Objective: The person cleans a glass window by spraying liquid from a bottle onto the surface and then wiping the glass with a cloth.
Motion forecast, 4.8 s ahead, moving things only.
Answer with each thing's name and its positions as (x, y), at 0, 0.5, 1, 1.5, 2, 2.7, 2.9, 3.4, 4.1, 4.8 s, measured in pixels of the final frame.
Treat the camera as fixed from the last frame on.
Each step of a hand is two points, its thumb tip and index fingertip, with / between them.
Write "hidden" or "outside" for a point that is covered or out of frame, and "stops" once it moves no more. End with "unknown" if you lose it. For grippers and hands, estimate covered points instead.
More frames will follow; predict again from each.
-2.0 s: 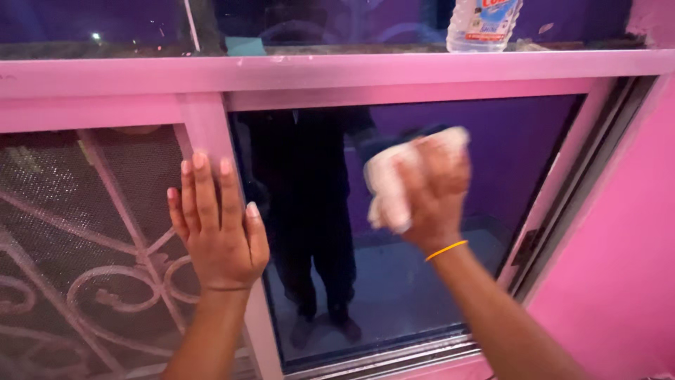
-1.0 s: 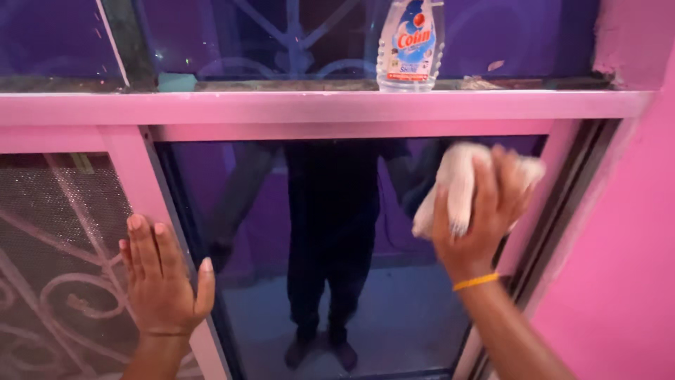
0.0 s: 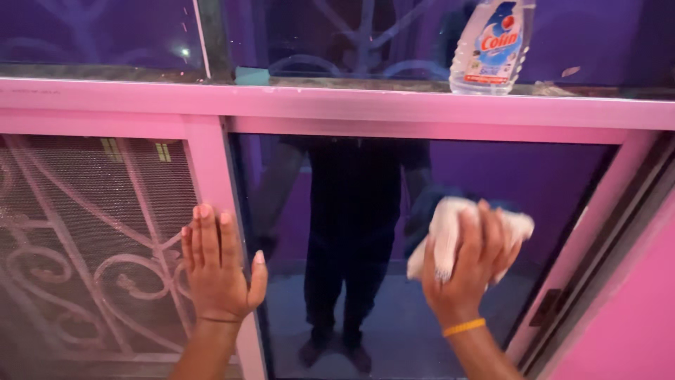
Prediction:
white cleaning cloth: (466, 237) (320, 277) (352, 248) (337, 208) (379, 207) (331, 291) (367, 255) (311, 239) (355, 203) (323, 318)
left hand: (257, 253)/(222, 213) (249, 254)/(226, 217) (244, 253)/(228, 215) (260, 253)/(233, 212) (254, 251)/(236, 217) (251, 255)/(239, 222) (251, 254)/(240, 221) (242, 257)/(228, 225) (244, 305)/(218, 276) (262, 254)/(230, 221)
right hand: (432, 236)/(467, 211) (292, 295)/(281, 263) (327, 264)/(321, 234) (305, 212)/(322, 188) (341, 210)/(365, 180) (325, 307)/(298, 302) (350, 279)/(340, 253) (286, 248)/(289, 219) (315, 213)/(332, 179) (316, 350)/(287, 326)

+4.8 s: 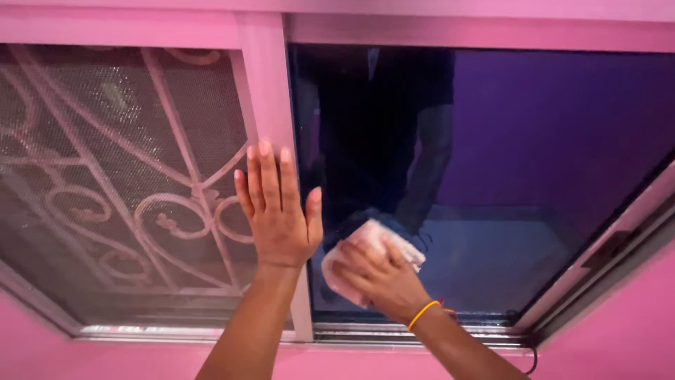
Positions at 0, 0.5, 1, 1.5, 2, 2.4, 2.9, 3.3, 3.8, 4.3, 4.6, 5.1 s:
white cleaning cloth: (370, 260) (399, 161) (408, 173) (356, 198) (362, 246) (433, 264) (551, 262) (603, 150) (456, 221) (469, 129) (416, 169) (473, 175)
left hand: (317, 193)/(282, 156) (311, 198)/(291, 157) (315, 199)/(291, 157) (305, 200)/(285, 158) (299, 200)/(267, 163) (301, 204)/(264, 162) (307, 201)/(270, 156) (306, 200)/(270, 155) (312, 201)/(276, 160) (307, 202)/(277, 164) (301, 198)/(279, 160) (304, 197)/(286, 159)
right hand: (364, 289)/(335, 267) (357, 161)/(382, 135) (378, 179)/(398, 153) (325, 209)/(326, 185) (344, 262)/(326, 245) (412, 277)/(405, 260) (519, 258)/(577, 243) (565, 149)/(648, 131) (435, 250)/(409, 230) (423, 119)/(483, 81) (381, 171)/(399, 140) (438, 180)/(440, 148)

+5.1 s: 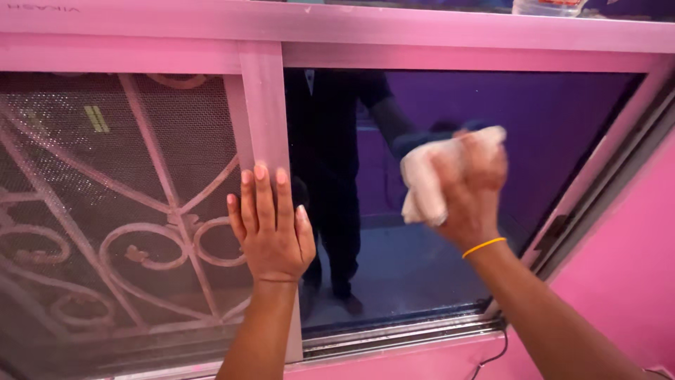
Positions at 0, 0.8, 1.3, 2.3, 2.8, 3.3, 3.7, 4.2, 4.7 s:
white cleaning cloth: (448, 173) (404, 177) (559, 167) (577, 149) (505, 235) (405, 213) (343, 239) (400, 221) (529, 205)
left hand: (297, 206)/(278, 170) (293, 207)/(274, 172) (290, 213)/(260, 174) (291, 217)/(255, 176) (299, 214)/(263, 175) (296, 213)/(277, 179) (301, 222)/(280, 182) (307, 217)/(281, 179) (302, 225)/(272, 191)
right hand: (417, 180)/(420, 151) (384, 199)/(371, 174) (522, 170)/(564, 143) (536, 149)/(578, 119) (491, 227)/(539, 221) (366, 214)/(398, 187) (310, 254)/(311, 229) (385, 248)/(375, 220) (505, 205)/(551, 184)

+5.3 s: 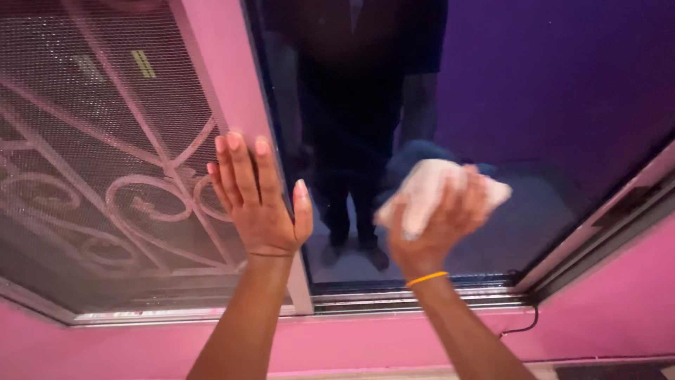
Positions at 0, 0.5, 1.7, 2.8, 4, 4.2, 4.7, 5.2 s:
white cleaning cloth: (438, 196) (340, 213) (560, 224) (347, 238) (492, 239) (535, 232) (517, 255) (540, 240)
left hand: (297, 181)/(258, 142) (300, 183)/(263, 138) (273, 191)/(221, 152) (301, 188)/(272, 150) (287, 186)/(258, 147) (284, 186)/(252, 147) (280, 186)/(246, 148) (279, 184)/(243, 144)
right hand: (404, 198)/(451, 174) (310, 228)/(319, 199) (524, 229)/(566, 206) (319, 253)/(324, 226) (467, 249)/(478, 221) (497, 237)/(544, 211) (495, 248)/(561, 241) (515, 242)/(567, 221)

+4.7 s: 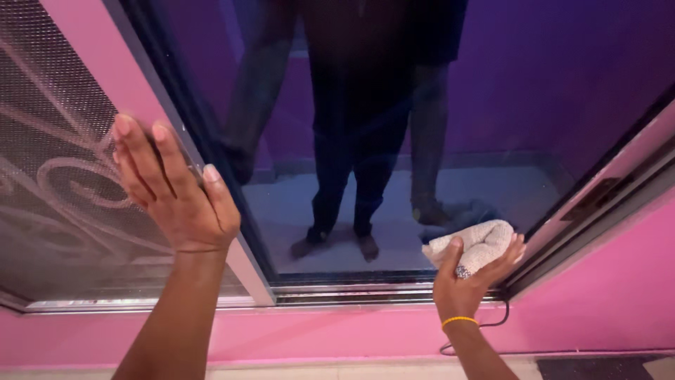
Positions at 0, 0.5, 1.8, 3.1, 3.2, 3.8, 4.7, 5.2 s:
white cleaning cloth: (472, 247) (494, 233) (307, 244) (337, 166) (326, 185) (350, 240) (490, 233) (460, 268)
left hand: (203, 167)/(153, 125) (201, 165)/(149, 120) (222, 169)/(182, 123) (216, 171)/(168, 127) (214, 171)/(164, 128) (200, 166)/(130, 118) (238, 216)/(185, 190) (256, 215)/(210, 190)
right hand: (451, 239)/(518, 234) (470, 234)/(520, 214) (290, 257)/(274, 233) (297, 180)/(330, 146) (288, 199)/(300, 164) (328, 258)/(309, 234) (458, 231)/(515, 213) (477, 258)/(472, 269)

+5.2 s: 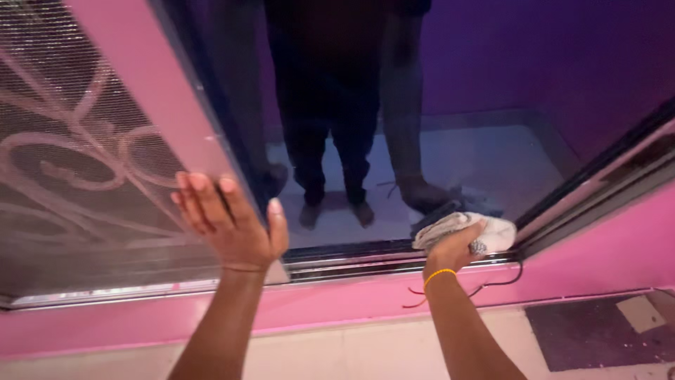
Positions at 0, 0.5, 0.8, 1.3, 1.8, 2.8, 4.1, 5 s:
white cleaning cloth: (466, 232) (330, 249) (346, 233) (521, 31) outside (611, 50) outside outside
left hand: (269, 198)/(222, 179) (281, 202)/(247, 179) (284, 199)/(252, 177) (286, 197)/(235, 167) (228, 53)/outside (232, 65)/outside (229, 86)/outside (216, 81)/outside
right hand: (485, 223)/(476, 232) (333, 238)/(325, 242) (349, 225)/(367, 232) (483, 44)/outside (473, 34)/outside (550, 61)/outside (242, 9)/outside (617, 7)/outside

